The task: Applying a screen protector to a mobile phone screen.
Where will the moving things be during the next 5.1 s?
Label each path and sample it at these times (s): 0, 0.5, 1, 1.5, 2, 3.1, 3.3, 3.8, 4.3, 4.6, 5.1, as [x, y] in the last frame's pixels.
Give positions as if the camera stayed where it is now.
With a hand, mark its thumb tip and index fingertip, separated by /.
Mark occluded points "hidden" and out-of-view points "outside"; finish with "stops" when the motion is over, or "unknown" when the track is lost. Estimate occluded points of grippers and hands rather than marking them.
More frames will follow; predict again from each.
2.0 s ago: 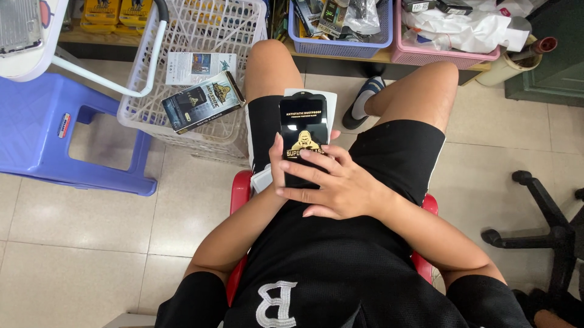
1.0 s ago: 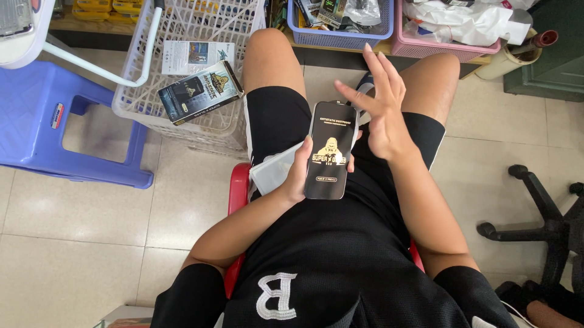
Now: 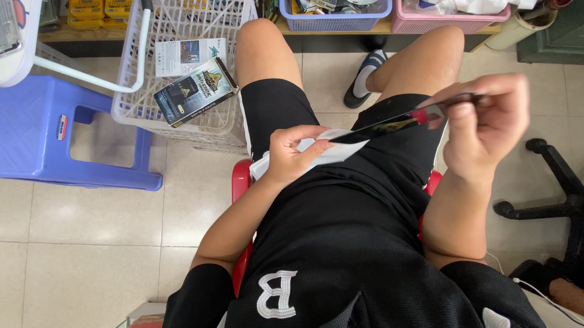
black and gold screen protector box: [195, 91] [195, 91] [195, 91] [195, 91] [195, 91] [247, 105] [267, 115] [280, 114] [275, 115] [278, 112] [267, 100]
black glass screen protector: [401, 121] [401, 125] [379, 126] hidden hidden hidden hidden hidden hidden hidden hidden
white protective sleeve: [333, 149] [334, 145] [344, 151] [322, 144] [316, 137] [279, 186] [280, 179] [310, 162] [350, 117] [339, 122] hidden
left hand: [328, 144]/[328, 133] [328, 145]/[326, 130] [334, 147]/[332, 139] [324, 137]/[324, 128] [293, 124]/[286, 92] [263, 130]/[231, 70] [283, 142]/[257, 92] [292, 133]/[272, 100] [293, 130]/[273, 95] [297, 130]/[277, 90] [277, 117]/[249, 76]
right hand: [461, 100]/[471, 96] [466, 108]/[482, 106] [402, 107]/[425, 93] [342, 145]/[341, 131] [326, 140]/[321, 117] [299, 170]/[298, 158] [303, 169]/[305, 156] [324, 160]/[321, 145] [381, 125]/[400, 117] [365, 127]/[381, 116] [319, 147]/[324, 96]

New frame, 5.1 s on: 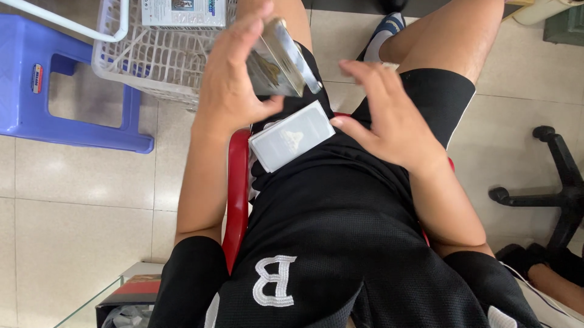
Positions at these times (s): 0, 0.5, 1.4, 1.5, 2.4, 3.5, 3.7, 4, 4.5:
black and gold screen protector box: [276, 64] [207, 50] [194, 55] stops
black glass screen protector: hidden hidden hidden hidden hidden [441, 155] [346, 159] [337, 154] [300, 122]
white protective sleeve: [291, 137] [297, 127] [321, 153] [321, 159] [316, 150] [310, 121] [326, 120] [319, 120] [314, 113]
left hand: [285, 84]/[256, 31] [219, 76]/[204, 4] [329, 177]/[344, 165] [333, 175]/[354, 157] [327, 170]/[336, 154] [310, 124]/[344, 125] [313, 144]/[363, 134] [302, 149]/[360, 138] [264, 108]/[322, 109]
right hand: [332, 125]/[344, 64] [319, 116]/[325, 112] [326, 130]/[336, 114] [330, 128]/[337, 116] [334, 136]/[346, 118] [536, 98]/[504, 97] [383, 113]/[378, 115] [362, 106]/[358, 104] [301, 209]/[277, 181]

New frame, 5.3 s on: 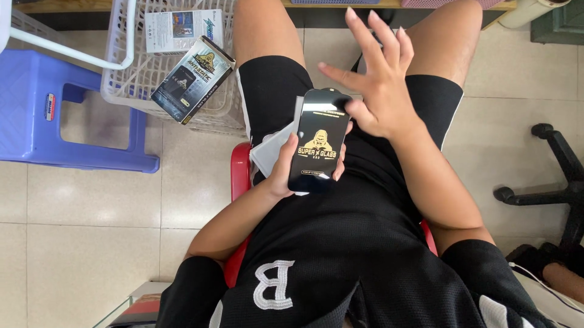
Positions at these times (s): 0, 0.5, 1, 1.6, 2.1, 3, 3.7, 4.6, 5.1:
black and gold screen protector box: [193, 80] [193, 80] [193, 80] [193, 80] [193, 80] [193, 80] [201, 66] [287, 92] [290, 88]
black glass screen protector: [318, 142] [343, 148] [413, 114] [385, 121] [359, 124] hidden hidden hidden hidden
white protective sleeve: [298, 114] [323, 139] [328, 141] [328, 143] [336, 141] [319, 137] [326, 147] [314, 149] [353, 117]
left hand: [291, 128]/[345, 128] [314, 152]/[331, 140] [319, 145]/[320, 137] [317, 144]/[314, 131] [320, 141]/[320, 133] [311, 128]/[305, 102] [218, 87]/[192, 32] [296, 105]/[278, 67] [293, 107]/[291, 68]
right hand: [355, 114]/[320, 71] [346, 150]/[349, 135] [463, 106]/[492, 98] [419, 113]/[454, 104] [376, 117]/[413, 93] [330, 148]/[327, 127] [342, 145]/[343, 133] [323, 151]/[326, 141] [378, 122]/[402, 118]

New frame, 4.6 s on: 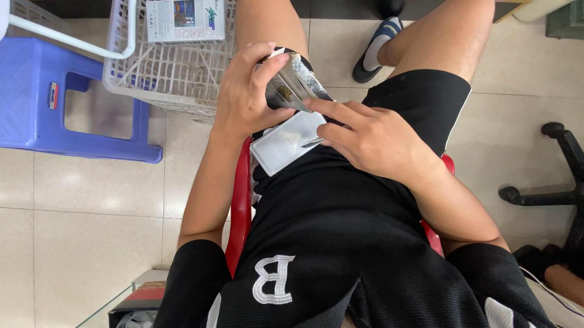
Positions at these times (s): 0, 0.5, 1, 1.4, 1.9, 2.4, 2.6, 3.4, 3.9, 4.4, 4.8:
black and gold screen protector box: [288, 84] [292, 80] [292, 81] [286, 69] [206, 59] [194, 67] stops
white protective sleeve: [315, 142] [356, 110] [345, 85] hidden hidden hidden hidden hidden hidden hidden hidden
black glass screen protector: hidden hidden hidden hidden hidden hidden hidden hidden [427, 152] [330, 143] [304, 118]
white protective sleeve: [287, 141] [287, 141] [287, 141] [287, 141] [289, 137] [303, 120] [314, 141] [336, 166] [321, 131] [316, 92] [275, 104]
left hand: [298, 98]/[280, 57] [296, 100]/[294, 59] [306, 103]/[304, 58] [296, 94]/[273, 40] [217, 84]/[198, 19] [244, 59]/[221, 18] [299, 167]/[333, 120] [341, 183]/[359, 163] [305, 129]/[341, 123] [297, 135]/[341, 129] [269, 108]/[322, 108]
right hand: [325, 145]/[328, 135] [381, 116]/[405, 112] [360, 93]/[375, 73] [315, 130]/[330, 55] [305, 131]/[314, 113] [329, 99]/[325, 92] [330, 126]/[345, 110] [358, 164]/[364, 151] [547, 119]/[525, 105] [337, 101]/[341, 97] [316, 180]/[298, 142]

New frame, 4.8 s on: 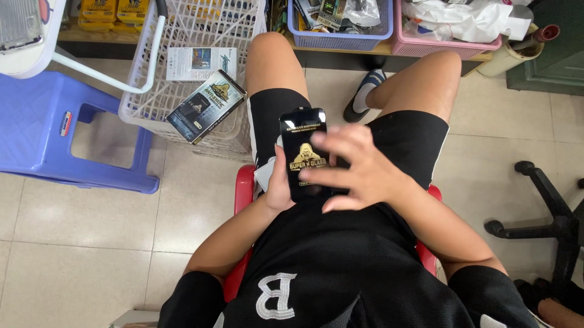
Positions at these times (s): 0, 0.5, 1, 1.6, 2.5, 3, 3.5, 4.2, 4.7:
black glass screen protector: [306, 155] [303, 158] [313, 168] [340, 178] [337, 196] [409, 170] [409, 164] [382, 169] [366, 160]
white protective sleeve: [280, 142] hidden hidden [324, 175] [334, 171] [334, 178] [336, 179] [327, 177] [327, 172]
left hand: [275, 146]/[322, 146] [270, 149]/[322, 145] [281, 162]/[324, 160] [319, 198]/[334, 174] [320, 174]/[325, 169] [330, 181]/[326, 172] [327, 183]/[326, 176] [322, 180]/[321, 171] [320, 170]/[320, 161]
right hand: [321, 209]/[306, 174] [319, 232]/[288, 191] [332, 226]/[299, 176] [346, 188]/[328, 163] [350, 198]/[348, 190] [467, 166]/[479, 154] [464, 161]/[481, 149] [429, 163]/[452, 156] [384, 155]/[415, 143]

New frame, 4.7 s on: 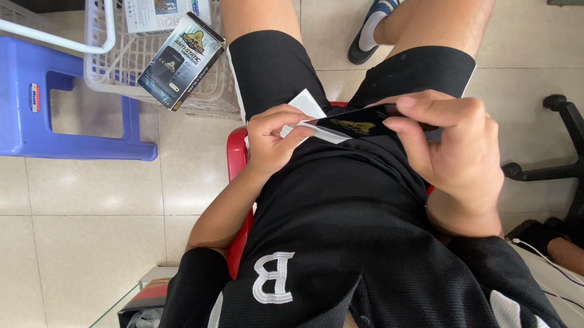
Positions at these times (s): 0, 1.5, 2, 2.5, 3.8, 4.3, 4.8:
black and gold screen protector box: [182, 61] [182, 61] [185, 48] [263, 58] [290, 63] [289, 66] [302, 77]
white protective sleeve: [319, 133] [318, 131] [303, 152] [296, 144] [373, 96] [360, 67] hidden
left hand: [312, 131]/[311, 120] [250, 66]/[238, 41] [207, 61]/[182, 10] [275, 90]/[255, 11] [298, 87]/[308, 20] [307, 83]/[305, 17] [327, 101]/[312, 25]
right hand: [384, 114]/[425, 99] [331, 125]/[321, 90] [319, 155]/[311, 141] [311, 150]/[302, 141] [396, 98]/[407, 85] [392, 76]/[429, 32] [301, 123]/[324, 32]

